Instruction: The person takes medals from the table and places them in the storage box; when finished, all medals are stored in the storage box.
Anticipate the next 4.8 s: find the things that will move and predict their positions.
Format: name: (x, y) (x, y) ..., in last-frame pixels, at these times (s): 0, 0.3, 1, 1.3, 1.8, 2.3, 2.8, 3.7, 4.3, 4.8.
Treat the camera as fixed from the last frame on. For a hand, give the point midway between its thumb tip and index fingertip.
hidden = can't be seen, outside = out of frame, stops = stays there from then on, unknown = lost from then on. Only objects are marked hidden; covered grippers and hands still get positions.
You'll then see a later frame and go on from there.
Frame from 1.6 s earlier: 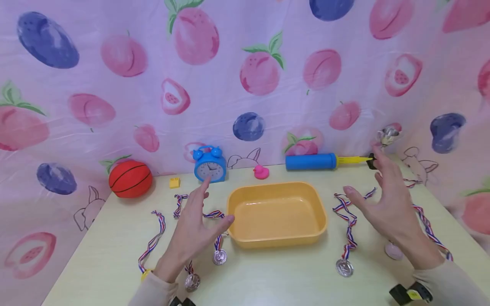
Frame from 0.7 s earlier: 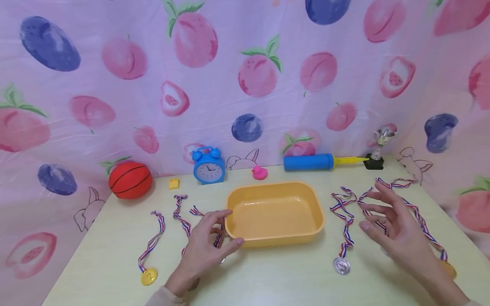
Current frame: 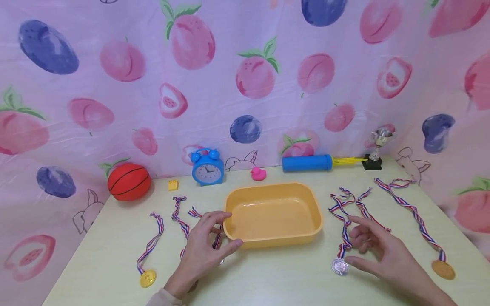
silver medal with striped ribbon: (340, 267) (340, 267) (340, 267) (340, 267) (344, 262) (344, 251) (349, 233) (348, 189) (342, 161) (327, 138)
right hand: (337, 230) (335, 241) (325, 255) (327, 258) (329, 252) (334, 241) (339, 225) (338, 186) (333, 162) (319, 139)

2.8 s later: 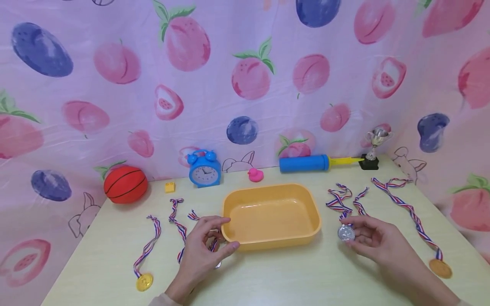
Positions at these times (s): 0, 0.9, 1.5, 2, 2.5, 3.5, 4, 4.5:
silver medal with striped ribbon: (346, 233) (344, 190) (339, 161) (323, 138) (311, 127) (298, 169) (296, 187) (294, 199)
right hand: (336, 225) (335, 186) (329, 162) (315, 140) (304, 128) (292, 167) (291, 185) (289, 195)

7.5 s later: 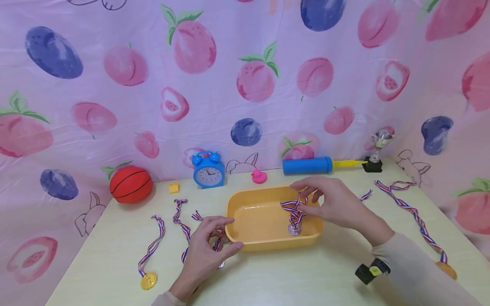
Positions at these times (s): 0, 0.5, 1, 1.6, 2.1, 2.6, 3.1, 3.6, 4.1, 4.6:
right hand: (291, 196) (301, 183) (332, 175) (376, 190) (383, 211) (380, 223) (378, 239) (374, 242) (373, 244) (370, 242)

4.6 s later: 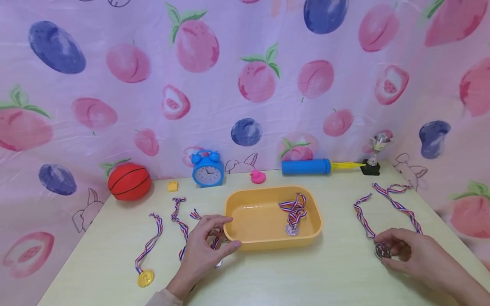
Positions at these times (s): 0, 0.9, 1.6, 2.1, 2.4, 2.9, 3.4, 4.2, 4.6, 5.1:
silver medal with striped ribbon: (383, 251) (380, 231) (370, 208) (362, 192) (358, 185) (342, 167) (323, 158) (295, 161) (288, 170) (283, 181)
right hand: (367, 244) (368, 224) (357, 204) (352, 190) (346, 182) (331, 167) (316, 158) (290, 162) (283, 170) (278, 180)

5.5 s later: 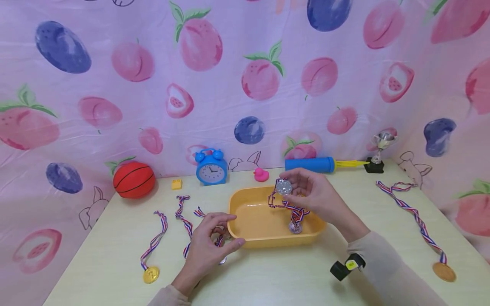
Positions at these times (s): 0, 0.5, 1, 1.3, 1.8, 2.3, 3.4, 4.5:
silver medal with striped ribbon: (284, 187) (281, 195) (279, 202) (279, 205) (278, 212) (276, 220) (278, 229) (278, 229)
right hand: (280, 185) (276, 193) (276, 198) (275, 201) (275, 208) (272, 217) (273, 207) (298, 184)

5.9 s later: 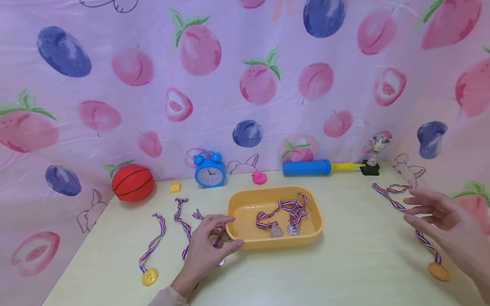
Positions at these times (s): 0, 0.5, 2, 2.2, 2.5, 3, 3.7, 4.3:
bronze medal with striped ribbon: (439, 272) (439, 272) (439, 272) (439, 272) (438, 270) (439, 269) (436, 263) (421, 245)
right hand: (394, 200) (410, 207) (416, 247) (415, 250) (415, 254) (417, 253) (414, 250) (403, 236)

